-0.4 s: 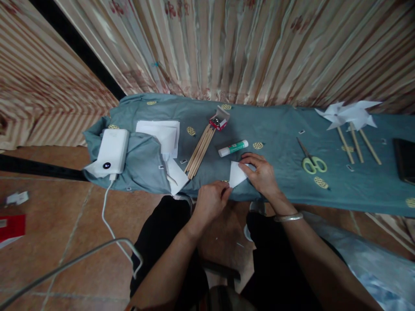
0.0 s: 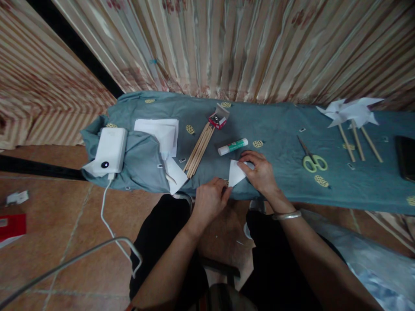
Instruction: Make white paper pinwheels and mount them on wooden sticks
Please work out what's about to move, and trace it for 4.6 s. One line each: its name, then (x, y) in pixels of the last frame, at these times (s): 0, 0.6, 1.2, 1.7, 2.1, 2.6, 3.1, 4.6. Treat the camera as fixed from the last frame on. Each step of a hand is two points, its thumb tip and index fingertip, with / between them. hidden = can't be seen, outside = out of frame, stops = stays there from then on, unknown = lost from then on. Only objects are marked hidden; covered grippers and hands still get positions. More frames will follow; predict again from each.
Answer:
white paper square: (237, 172) (238, 169) (241, 168) (241, 169) (240, 170) (239, 170) (245, 166) (240, 172)
left hand: (230, 187)/(228, 189) (239, 193)/(243, 176) (238, 195)/(241, 177) (231, 200)/(239, 184) (224, 204)/(233, 188) (223, 204)/(233, 188) (223, 204)/(233, 188) (231, 172)/(236, 164)
right hand: (239, 162)/(238, 163) (239, 161)/(238, 162) (242, 173)/(251, 155) (259, 161)/(269, 147) (262, 160)/(268, 149) (252, 163)/(248, 157) (258, 159)/(255, 160) (257, 185)/(251, 173)

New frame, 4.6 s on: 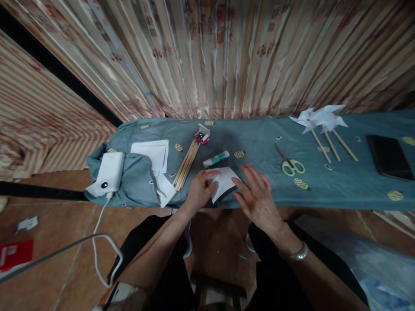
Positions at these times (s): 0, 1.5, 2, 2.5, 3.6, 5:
white paper square: (222, 182) (231, 183) (229, 180) (229, 179) (230, 180) (226, 189)
left hand: (216, 183)/(220, 175) (224, 190)/(229, 178) (234, 209)/(237, 190) (238, 210)/(237, 188) unknown
right hand: (237, 193)/(231, 183) (243, 187)/(240, 184) (244, 187)/(242, 184) (244, 186)/(242, 184) (240, 187)/(241, 177) (241, 190)/(239, 190)

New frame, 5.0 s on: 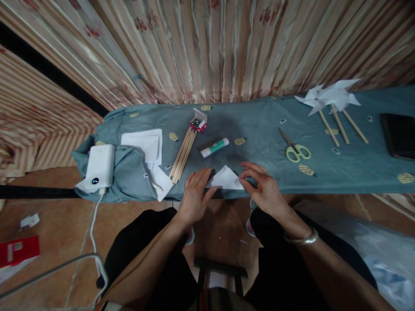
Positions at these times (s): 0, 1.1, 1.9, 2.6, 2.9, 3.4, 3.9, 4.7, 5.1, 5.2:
white paper square: (226, 179) (222, 167) (215, 132) (212, 126) (205, 130) (213, 131) stops
green-handled scissors: (294, 148) (292, 146) (260, 152) (248, 160) (240, 173) stops
left hand: (216, 187)/(213, 170) (216, 166)/(214, 164) (216, 140)/(209, 132) (209, 132)/(204, 126) (202, 135)/(198, 132) (209, 136)/(205, 131) (211, 138)/(208, 132) stops
right hand: (242, 179)/(240, 180) (291, 152)/(294, 142) (262, 157)/(262, 151) (249, 163)/(241, 160) (241, 180)/(230, 171) (238, 183)/(227, 173) (239, 183)/(227, 173) stops

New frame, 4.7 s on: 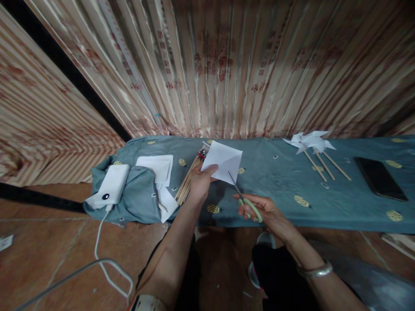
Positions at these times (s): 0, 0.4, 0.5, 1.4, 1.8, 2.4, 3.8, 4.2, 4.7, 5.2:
white paper square: (222, 162) (223, 163) (222, 162) (227, 166) (227, 166) (228, 167) (241, 185) (246, 190) (243, 175) (221, 164)
green-handled scissors: (242, 196) (241, 196) (241, 196) (242, 195) (242, 195) (242, 195) (281, 176) (271, 181) (267, 178) (247, 201)
left hand: (220, 166)/(216, 162) (220, 166)/(216, 161) (220, 165)/(216, 162) (224, 169)/(220, 166) (224, 169)/(221, 166) (224, 169)/(223, 166) (234, 185)/(233, 181) (242, 185)/(239, 183) (250, 184)/(244, 178) (227, 170)/(222, 165)
right hand: (242, 206)/(232, 199) (241, 207)/(232, 199) (241, 207)/(232, 200) (241, 205)/(232, 199) (241, 204)/(232, 199) (241, 204)/(232, 198) (263, 187)/(268, 176) (255, 192)/(262, 181) (252, 181)/(258, 177) (242, 211)/(237, 204)

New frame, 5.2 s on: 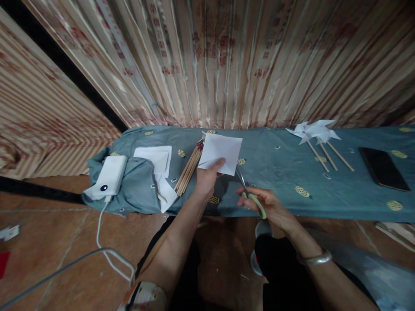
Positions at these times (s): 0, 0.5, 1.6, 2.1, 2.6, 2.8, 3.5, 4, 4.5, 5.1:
white paper square: (220, 154) (228, 157) (229, 158) (228, 158) (233, 160) (233, 160) (236, 161) (235, 161) (225, 153) (248, 173)
green-handled scissors: (247, 192) (246, 192) (247, 194) (247, 192) (250, 192) (250, 192) (250, 191) (250, 191) (253, 192) (281, 168)
left hand: (227, 160)/(222, 155) (233, 163)/(229, 160) (233, 164)/(229, 160) (233, 164)/(229, 160) (236, 169)/(233, 164) (236, 169)/(233, 165) (238, 170)/(235, 167) (238, 171)/(234, 166) (227, 163)/(224, 159) (240, 183)/(244, 176)
right hand: (242, 201)/(237, 194) (241, 202)/(237, 199) (242, 205)/(237, 199) (242, 205)/(239, 198) (245, 202)/(241, 196) (245, 202)/(241, 196) (244, 202)/(241, 195) (243, 202)/(242, 196) (247, 199)/(245, 196) (264, 174)/(267, 169)

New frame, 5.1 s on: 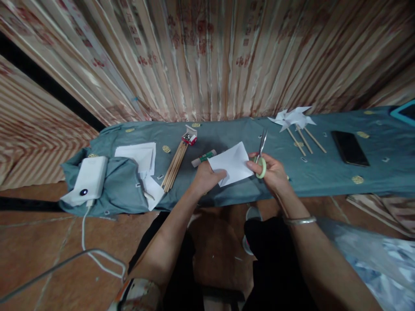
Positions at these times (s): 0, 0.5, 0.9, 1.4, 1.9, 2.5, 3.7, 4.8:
white paper square: (231, 164) (233, 151) (214, 147) (209, 144) (212, 146) (211, 146) (213, 148) (215, 148)
green-handled scissors: (260, 156) (260, 153) (241, 160) (229, 178) stops
left hand: (224, 174)/(228, 167) (227, 155)/(228, 155) (211, 147)/(209, 148) (205, 145)/(202, 146) (208, 146)/(207, 148) (208, 145)/(206, 148) (209, 148)/(208, 150) (211, 149)/(210, 152)
right hand: (245, 164)/(249, 158) (244, 156)/(249, 154) (233, 164)/(231, 165) (227, 187)/(219, 183) (226, 188)/(219, 185) (226, 189)/(220, 185) (225, 189)/(221, 185) (224, 188)/(224, 184)

